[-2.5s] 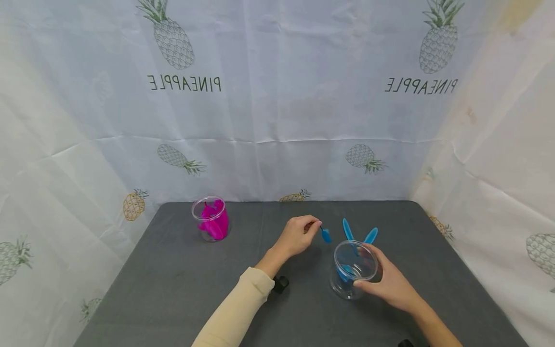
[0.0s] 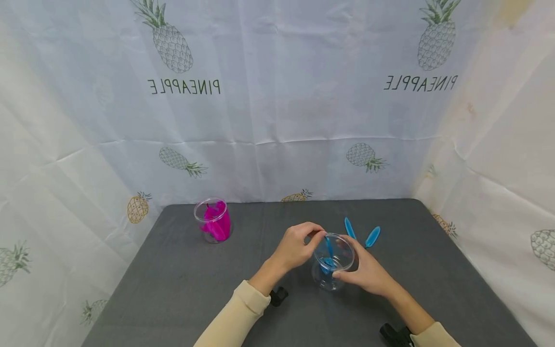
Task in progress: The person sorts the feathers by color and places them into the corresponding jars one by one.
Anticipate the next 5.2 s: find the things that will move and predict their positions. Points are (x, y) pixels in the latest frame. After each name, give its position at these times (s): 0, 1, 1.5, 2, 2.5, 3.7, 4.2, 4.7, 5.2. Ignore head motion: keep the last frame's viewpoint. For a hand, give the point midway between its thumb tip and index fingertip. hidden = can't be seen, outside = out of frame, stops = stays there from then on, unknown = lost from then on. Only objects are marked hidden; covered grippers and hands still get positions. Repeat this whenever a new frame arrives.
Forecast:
left hand: (326, 237) (332, 245) (328, 253) (326, 258) stops
right hand: (337, 256) (338, 256) (336, 257) (332, 259) (342, 256) (371, 238) (369, 246) stops

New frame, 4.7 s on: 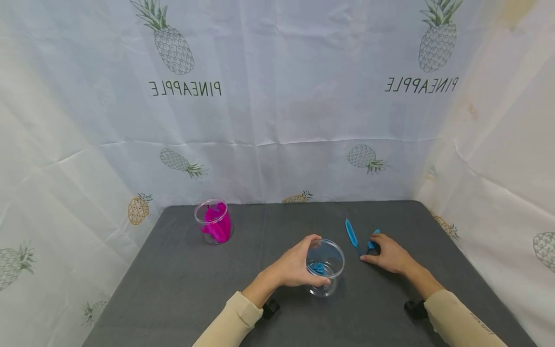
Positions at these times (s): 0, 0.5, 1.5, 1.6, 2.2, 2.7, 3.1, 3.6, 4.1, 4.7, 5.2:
blue feather: (372, 242) (371, 242) (367, 243) (364, 244) (357, 238) (341, 241) (332, 251) (324, 255) hidden hidden hidden
right hand: (369, 251) (367, 248) (369, 231) (368, 230) (366, 223) (347, 225) (335, 236) (326, 246) (326, 247) (341, 239) (350, 235)

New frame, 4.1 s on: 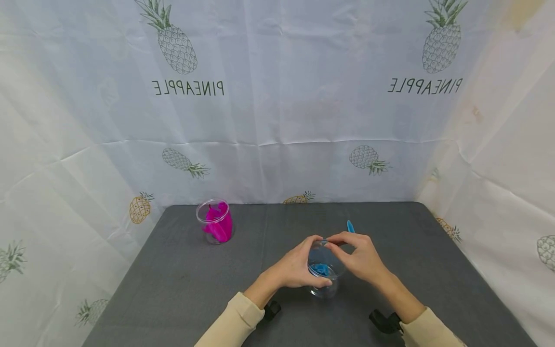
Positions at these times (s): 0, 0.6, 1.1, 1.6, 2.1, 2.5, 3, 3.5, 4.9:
right hand: (328, 248) (343, 239) (352, 236) (356, 239) (359, 246) (360, 247) (358, 250) (356, 251) (352, 249)

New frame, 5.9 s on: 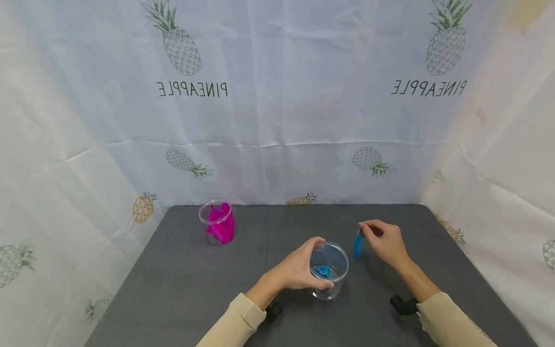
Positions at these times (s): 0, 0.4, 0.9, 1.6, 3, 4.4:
clear jar with blue feathers: (328, 270) (328, 270) (328, 270) (328, 270) (328, 270) (309, 238)
blue feather: (358, 246) (355, 243) (354, 236) (337, 253) hidden hidden
left hand: (330, 263) (330, 263) (330, 262) (330, 263) (329, 261) (305, 231)
right hand: (364, 229) (364, 224) (367, 216) (346, 236) (339, 253) (323, 231)

